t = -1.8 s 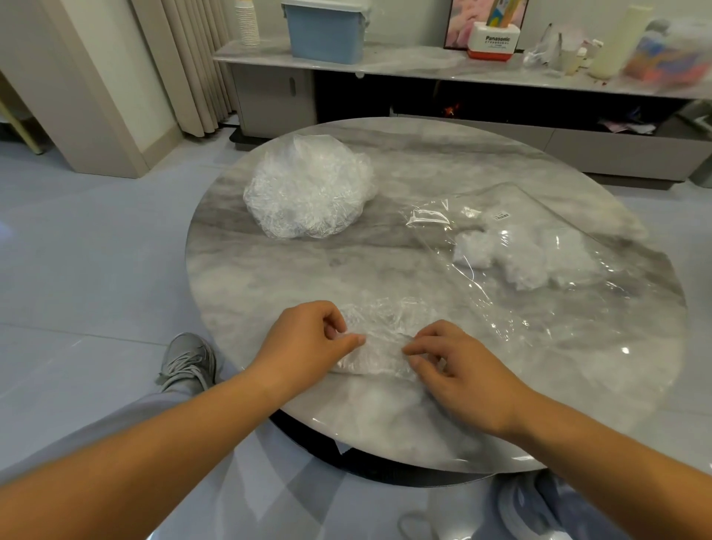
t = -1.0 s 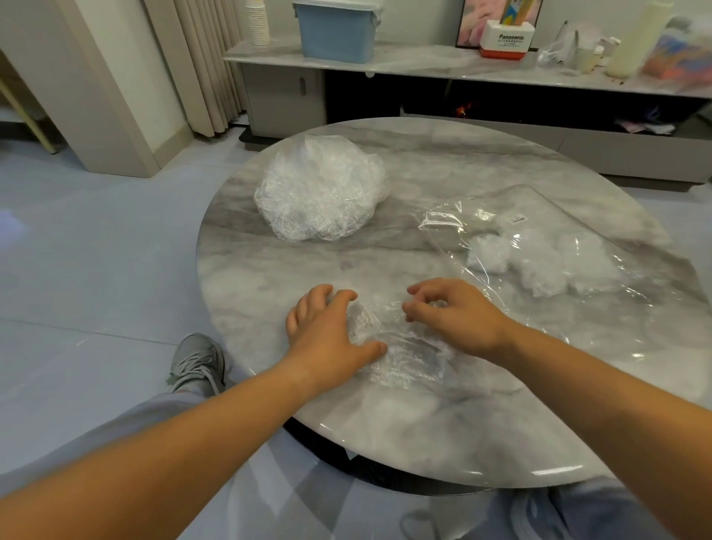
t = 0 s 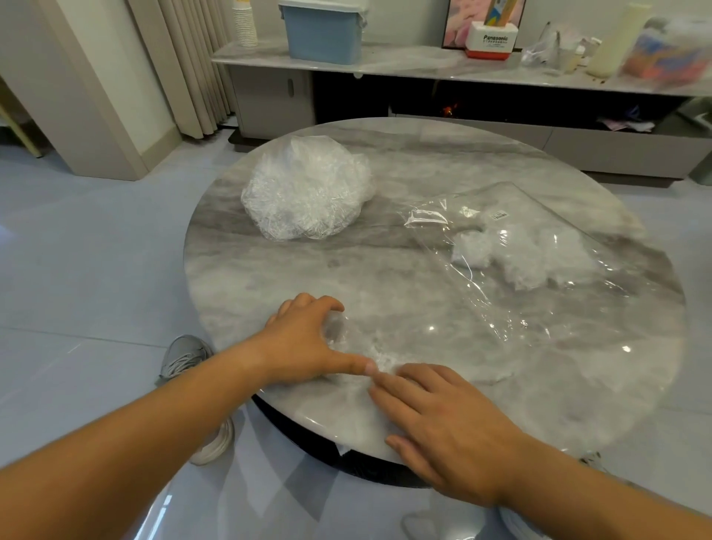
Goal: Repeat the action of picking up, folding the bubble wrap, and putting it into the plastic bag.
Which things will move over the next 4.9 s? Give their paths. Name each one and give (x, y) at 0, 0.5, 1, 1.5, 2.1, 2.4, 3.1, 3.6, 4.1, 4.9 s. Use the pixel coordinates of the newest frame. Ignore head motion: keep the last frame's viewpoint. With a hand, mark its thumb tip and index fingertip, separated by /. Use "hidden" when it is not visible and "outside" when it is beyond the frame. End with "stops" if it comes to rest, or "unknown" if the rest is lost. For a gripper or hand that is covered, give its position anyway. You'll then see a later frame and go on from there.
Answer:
clear plastic wrap piece: (373, 354) (372, 377) (367, 380) (364, 361) (365, 363) (394, 362) (410, 366) (414, 378) (417, 374) (420, 374)
left hand: (381, 362)/(350, 309) (357, 358)/(316, 347) (340, 365)/(320, 351) (343, 348)/(328, 341) (353, 345)/(342, 338) (374, 343)/(375, 338) (398, 348)/(392, 332) (418, 360)/(402, 353) (419, 351)/(421, 343) (415, 323)/(423, 355)
right hand: (391, 438)/(377, 391) (408, 453)/(391, 397) (419, 443)/(402, 401) (410, 411)/(400, 382) (373, 414)/(361, 387) (390, 417)/(374, 396) (428, 427)/(416, 403) (447, 422)/(423, 383) (484, 316)/(434, 330) (451, 405)/(441, 329)

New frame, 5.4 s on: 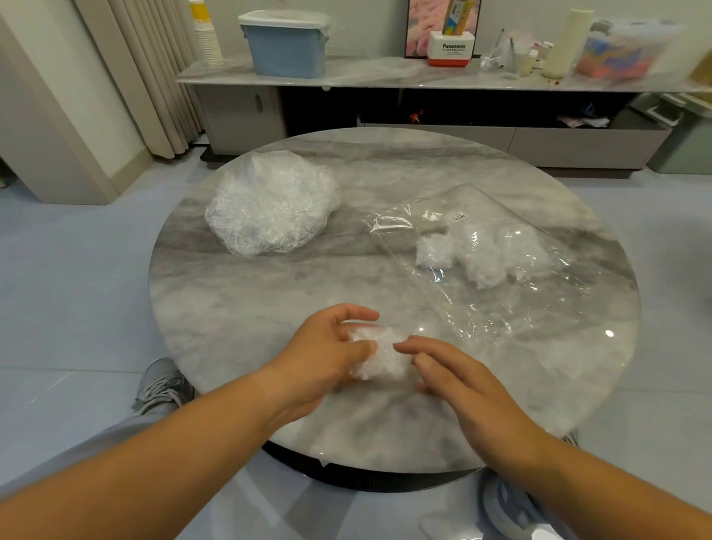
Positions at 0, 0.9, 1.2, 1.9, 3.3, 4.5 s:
clear plastic wrap piece: (379, 353) (535, 317) (541, 325) (514, 274) (485, 284) (485, 284)
transparent plastic bag: (481, 259) (480, 259) (482, 258) (485, 258) (477, 266) (497, 268)
left hand: (373, 348)/(379, 320) (529, 357)/(509, 335) (521, 357)/(494, 296) (520, 363)/(506, 295) (506, 379)/(498, 318) (310, 279)/(296, 275)
right hand: (415, 362)/(391, 350) (598, 272)/(552, 316) (602, 277)/(553, 320) (609, 237)/(532, 256) (603, 255)/(554, 283) (353, 324)/(360, 330)

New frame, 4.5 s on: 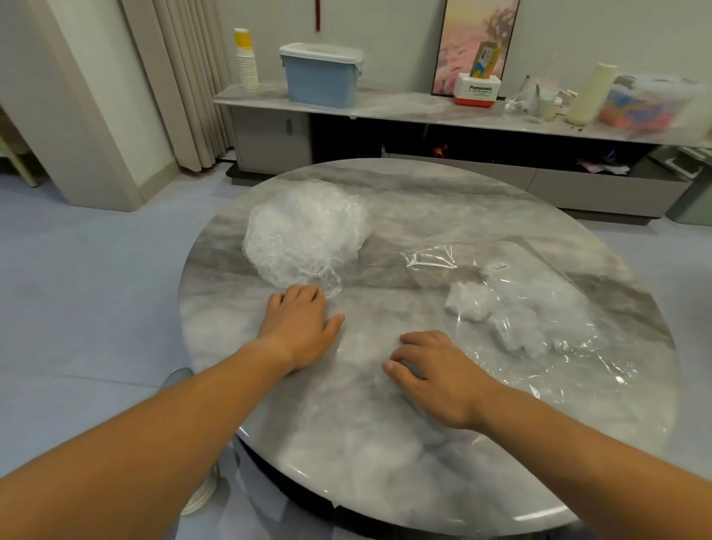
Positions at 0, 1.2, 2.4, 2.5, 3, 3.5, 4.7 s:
clear plastic wrap piece: hidden hidden (398, 423) (400, 431) (411, 444) (403, 434) (401, 408)
pile of clear plastic wraps: (306, 236) (334, 271) stops
left hand: (342, 311)/(325, 304) (307, 241)/(285, 230) (374, 478)/(373, 423) (374, 478)/(374, 437) (396, 464)/(394, 459) (392, 442)/(381, 419) (389, 408)/(353, 324)
right hand: (386, 363)/(390, 368) (366, 239)/(353, 255) (444, 427)/(436, 445) (447, 433)/(441, 448) (455, 514)/(442, 508) (434, 451)/(415, 429) (413, 339)/(425, 357)

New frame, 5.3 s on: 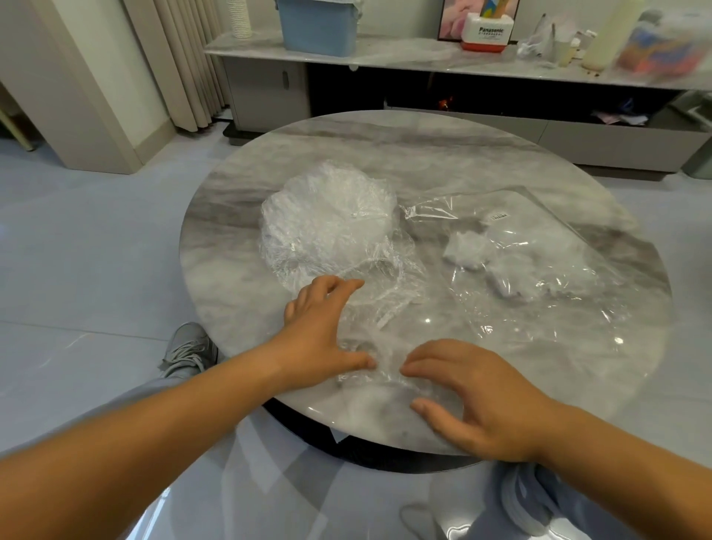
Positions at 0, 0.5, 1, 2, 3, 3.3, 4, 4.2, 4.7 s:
clear plastic wrap piece: (386, 359) (388, 360) (387, 363) (416, 365) (407, 381) (409, 328) (417, 369) (414, 362) (420, 361)
left hand: (380, 362)/(367, 276) (373, 348)/(356, 318) (369, 355)/(338, 340) (393, 348)/(405, 335) (419, 367)/(409, 347) (415, 318)/(398, 315) (416, 357)/(441, 347) (421, 307)/(444, 344) (415, 347)/(426, 333)
right hand: (411, 398)/(402, 372) (420, 415)/(407, 368) (420, 404)/(412, 365) (428, 400)/(419, 375) (447, 431)/(426, 388) (466, 351)/(452, 345) (461, 347)/(430, 342) (446, 394)/(425, 348) (459, 397)/(441, 337)

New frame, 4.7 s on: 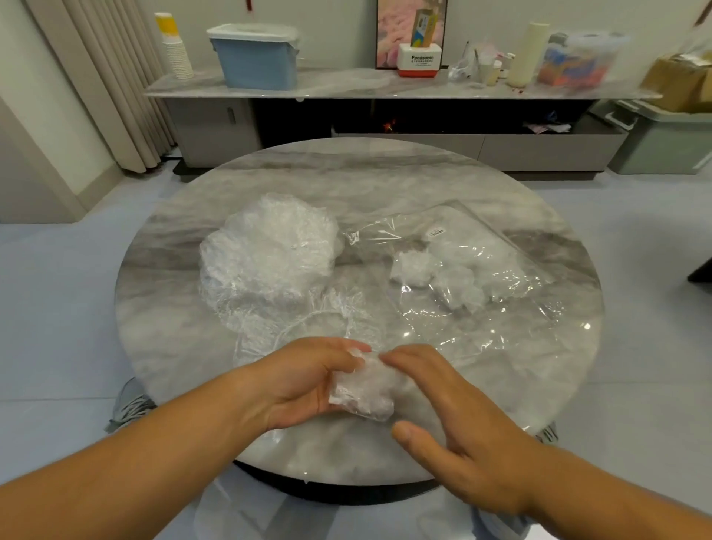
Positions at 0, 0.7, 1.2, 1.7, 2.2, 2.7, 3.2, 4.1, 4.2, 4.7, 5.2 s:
clear plastic wrap piece: (366, 387) (510, 304) (536, 338) (518, 300) (473, 279) (460, 277) (460, 277) hidden hidden hidden hidden
clear plastic wrap piece: (303, 328) (303, 328) (303, 328) (303, 328) (303, 328) (303, 328) (303, 328) (328, 355) (333, 363) (340, 365) (339, 354)
transparent plastic bag: (462, 276) (462, 276) (470, 276) (466, 272) (454, 270) (446, 265) (454, 275) stops
left hand: (360, 374)/(372, 357) (481, 310)/(477, 292) (509, 374)/(486, 326) (514, 380)/(488, 306) (508, 393)/(492, 314) (499, 395)/(485, 320) (464, 382)/(464, 338) (304, 428)/(313, 386) (303, 428)/(308, 377) (323, 449)/(327, 396) (317, 382)/(301, 390)
right hand: (392, 425)/(374, 364) (595, 258)/(531, 302) (608, 288)/(542, 334) (591, 256)/(520, 293) (561, 244)/(488, 276) (539, 239)/(498, 263) (540, 280)/(527, 306) (342, 423)/(350, 416) (359, 428)/(369, 421) (370, 452)/(356, 427) (375, 381)/(354, 384)

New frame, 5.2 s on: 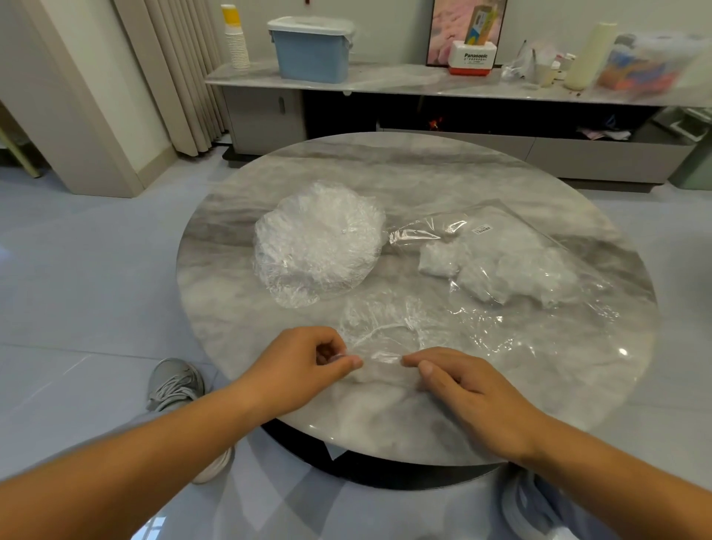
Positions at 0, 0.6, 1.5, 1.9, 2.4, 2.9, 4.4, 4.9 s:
clear plastic wrap piece: (382, 336) (381, 344) (394, 354) (397, 362) (375, 368) (383, 381) (371, 372) (399, 367)
left hand: (361, 359)/(345, 365) (367, 348)/(337, 333) (383, 350)/(352, 305) (381, 356)/(353, 306) (378, 376)/(359, 320) (365, 362)/(339, 348) (362, 353)/(334, 351) (387, 328)/(387, 348)
right hand: (421, 363)/(398, 365) (401, 369)/(416, 391) (394, 301)/(388, 322) (395, 294)/(386, 315) (400, 424)/(388, 388) (406, 454)/(393, 409) (386, 424)/(384, 401) (395, 426)/(391, 398)

